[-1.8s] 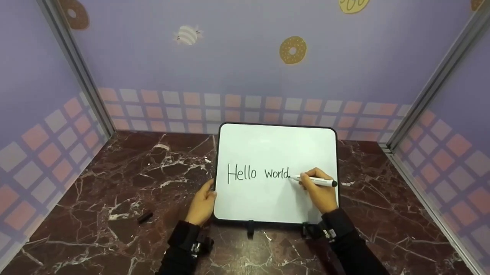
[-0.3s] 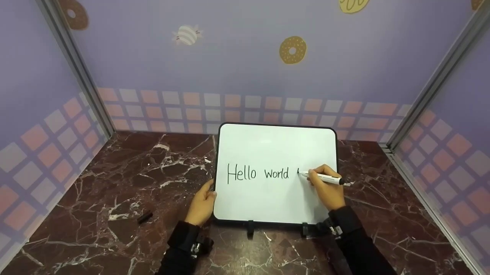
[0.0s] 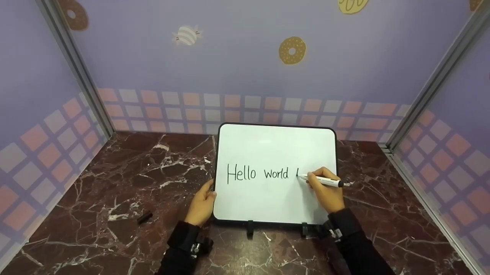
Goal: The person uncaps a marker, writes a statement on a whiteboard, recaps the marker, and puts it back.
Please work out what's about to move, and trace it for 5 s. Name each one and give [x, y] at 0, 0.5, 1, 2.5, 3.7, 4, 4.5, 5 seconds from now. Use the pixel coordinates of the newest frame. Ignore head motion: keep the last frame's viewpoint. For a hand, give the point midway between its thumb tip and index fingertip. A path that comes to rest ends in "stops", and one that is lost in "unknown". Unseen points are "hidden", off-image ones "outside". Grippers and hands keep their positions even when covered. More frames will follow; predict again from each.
white whiteboard marker: [322, 180] [322, 183] [321, 183] [320, 190] stops
left hand: [211, 183] [211, 183] [211, 183] [211, 183] [179, 173] [154, 183] [151, 201] [151, 203]
right hand: [306, 173] [306, 176] [306, 176] [307, 180] [301, 183] stops

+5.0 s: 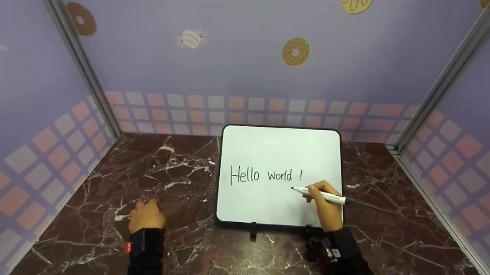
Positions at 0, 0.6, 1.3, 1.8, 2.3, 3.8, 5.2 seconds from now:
white whiteboard marker: [321, 195] [321, 195] [321, 195] [319, 195] [314, 198] [295, 208] [291, 212]
black marker cap: hidden hidden hidden [201, 187] [227, 191] [256, 208] [260, 211]
left hand: [156, 204] [156, 205] [179, 188] [204, 183] [230, 190] [258, 207] [264, 210]
right hand: [305, 185] [305, 185] [305, 185] [303, 186] [298, 189] [278, 202] [275, 205]

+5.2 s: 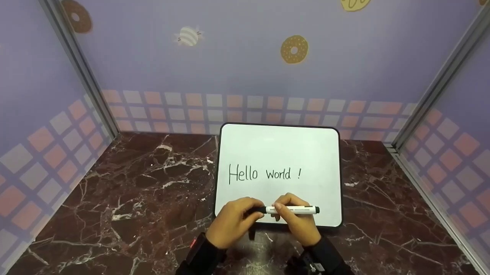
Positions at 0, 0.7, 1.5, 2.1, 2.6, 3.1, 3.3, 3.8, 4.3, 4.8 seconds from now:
white whiteboard marker: [290, 210] [295, 210] [297, 208] [300, 207] [299, 207] [296, 206] [296, 207] [288, 204] [283, 203] [279, 206]
black marker cap: [259, 210] [262, 209] [264, 209] [269, 212] [267, 210] [265, 208] [264, 208] [256, 204] [250, 199] [249, 200]
left hand: [262, 208] [266, 207] [268, 206] [272, 208] [271, 207] [268, 206] [267, 206] [260, 202] [254, 196] [253, 196]
right hand: [273, 204] [275, 204] [276, 203] [279, 202] [278, 202] [276, 202] [274, 202] [284, 195] [287, 202] [282, 206]

